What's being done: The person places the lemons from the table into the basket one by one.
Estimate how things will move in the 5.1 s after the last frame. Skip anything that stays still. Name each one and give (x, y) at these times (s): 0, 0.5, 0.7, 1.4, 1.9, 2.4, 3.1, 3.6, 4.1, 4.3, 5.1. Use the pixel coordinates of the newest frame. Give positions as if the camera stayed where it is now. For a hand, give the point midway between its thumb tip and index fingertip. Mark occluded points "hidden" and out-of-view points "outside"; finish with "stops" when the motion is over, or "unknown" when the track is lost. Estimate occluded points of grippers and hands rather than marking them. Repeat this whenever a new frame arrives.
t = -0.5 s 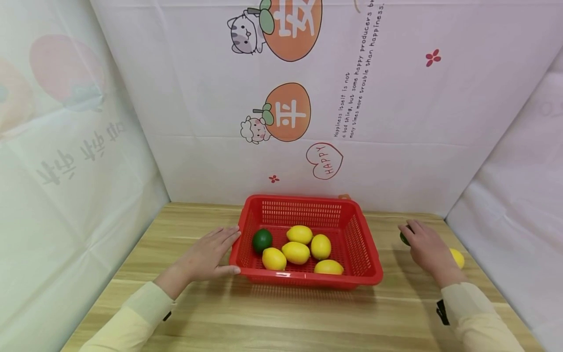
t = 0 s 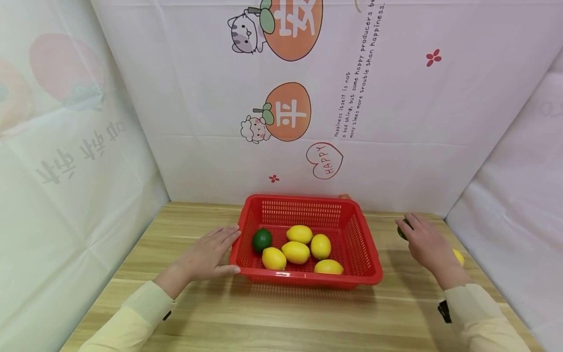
green lemon: (405, 230) (400, 224) (397, 222) (386, 218) (373, 217) (361, 221) (348, 224) (342, 227) (340, 231) (340, 232) (318, 227)
right hand: (410, 230) (406, 224) (403, 222) (390, 220) (378, 220) (364, 224) (351, 226) (346, 230) (343, 234) stops

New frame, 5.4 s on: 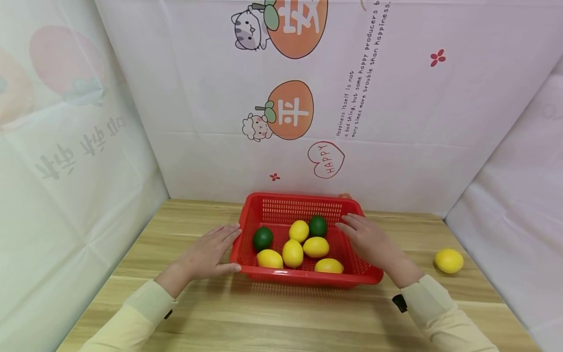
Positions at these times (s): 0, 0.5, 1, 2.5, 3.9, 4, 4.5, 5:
right hand: (348, 233) (356, 229) (367, 226) (423, 228) (446, 243) (445, 244) (443, 248) (443, 252)

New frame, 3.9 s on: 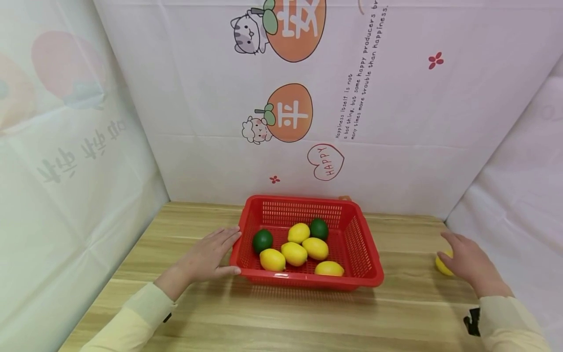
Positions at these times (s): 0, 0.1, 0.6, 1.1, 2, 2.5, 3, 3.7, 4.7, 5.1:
yellow lemon: (445, 263) (445, 263) (444, 259) (444, 259) (442, 259) (440, 258) (438, 255) (432, 248) (420, 236) (415, 231)
right hand: (446, 245) (445, 246) (444, 250) (444, 254) (443, 256) (442, 255) (439, 252) (431, 247) (420, 236) (414, 232)

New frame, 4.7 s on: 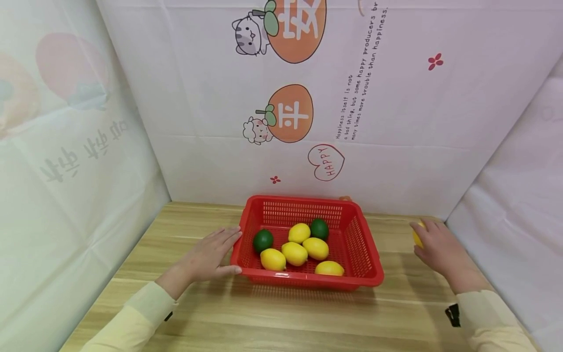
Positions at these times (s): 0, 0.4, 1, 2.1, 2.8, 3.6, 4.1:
yellow lemon: (420, 236) (414, 231) (403, 225) (373, 224) (354, 233) (348, 244) (348, 246)
right hand: (420, 236) (414, 232) (405, 228) (371, 226) (353, 239) (347, 250) (347, 252)

